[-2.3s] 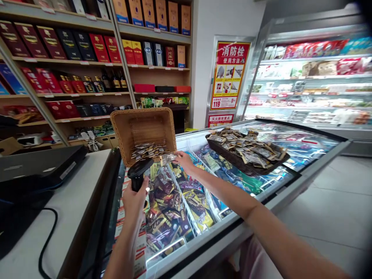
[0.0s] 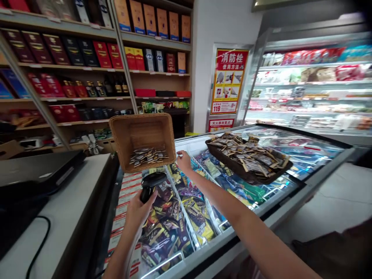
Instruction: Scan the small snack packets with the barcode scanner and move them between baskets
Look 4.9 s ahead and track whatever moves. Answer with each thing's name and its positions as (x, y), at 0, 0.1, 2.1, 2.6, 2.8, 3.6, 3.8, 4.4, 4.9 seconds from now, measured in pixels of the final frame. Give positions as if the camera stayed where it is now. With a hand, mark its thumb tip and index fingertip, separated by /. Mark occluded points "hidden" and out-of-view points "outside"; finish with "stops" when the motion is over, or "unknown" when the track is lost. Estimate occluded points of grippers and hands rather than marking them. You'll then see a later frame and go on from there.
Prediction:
black barcode scanner: (151, 184) (147, 184) (163, 190) (164, 188) (163, 189) (154, 187) (151, 187) (142, 187) (146, 186)
small snack packet: hidden hidden (183, 174) (182, 172) (193, 157) hidden hidden hidden hidden
left hand: (158, 190)/(151, 199) (155, 189)/(149, 198) (169, 200)/(161, 205) stops
right hand: (179, 157)/(175, 154) (173, 158)/(168, 156) (187, 169)/(188, 165) (186, 167)/(188, 164) (198, 154)/(201, 152) (205, 147)/(208, 141) (177, 154)/(175, 150) (147, 152)/(149, 152) (161, 156)/(167, 156)

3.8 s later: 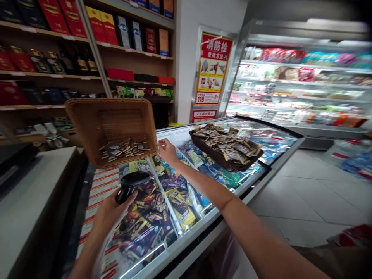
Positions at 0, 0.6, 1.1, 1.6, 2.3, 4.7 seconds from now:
black barcode scanner: (131, 184) (119, 185) (124, 183) (143, 183) (145, 185) outside
small snack packet: hidden hidden (141, 152) (170, 166) (169, 168) hidden
left hand: (137, 192)/(129, 200) (126, 191)/(119, 201) (129, 191)/(123, 200) (147, 199)/(135, 203) (150, 201)/(138, 204) outside
right hand: (161, 147)/(158, 143) (125, 145)/(128, 145) (142, 149)/(149, 149) (172, 156)/(176, 160) (169, 158)/(175, 162) (115, 157)/(123, 154)

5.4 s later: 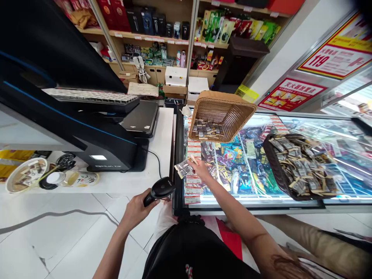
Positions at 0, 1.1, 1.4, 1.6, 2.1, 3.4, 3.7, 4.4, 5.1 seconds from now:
black barcode scanner: (159, 191) (177, 188) (174, 191) (169, 196) (150, 197) (132, 201) (127, 195) (136, 171) (139, 163)
dark basket of snack packets: (299, 166) (299, 166) (300, 164) (298, 164) (272, 171) (201, 181) (190, 177) (178, 168) (177, 169)
left hand: (158, 198)/(156, 196) (180, 196)/(170, 197) (176, 199)/(168, 200) (171, 204)/(164, 204) (152, 206)/(146, 207) (139, 212)/(136, 210) (135, 205)/(133, 202) (139, 182)/(136, 174) (140, 177)/(135, 168)
right hand: (187, 160)/(188, 164) (297, 147)/(286, 147) (277, 158)/(280, 159) (276, 160)/(275, 159) (249, 171)/(252, 173) (172, 175)/(170, 172) (163, 172)/(161, 170) (147, 166)/(146, 161) (180, 184)/(190, 178)

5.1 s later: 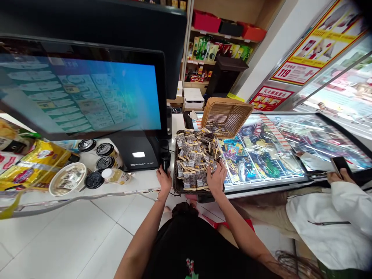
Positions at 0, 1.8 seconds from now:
left hand: (167, 171)/(162, 164) (168, 201)/(165, 195)
right hand: (209, 166)/(215, 161) (179, 191)/(180, 191)

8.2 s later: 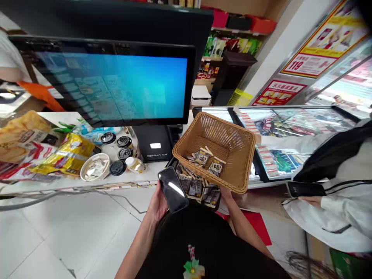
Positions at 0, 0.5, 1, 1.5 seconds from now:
black smartphone: (173, 189) (175, 201) stops
left hand: (161, 180)/(171, 177) (158, 190)/(181, 189) (158, 192)/(180, 190) (178, 215)/(168, 194)

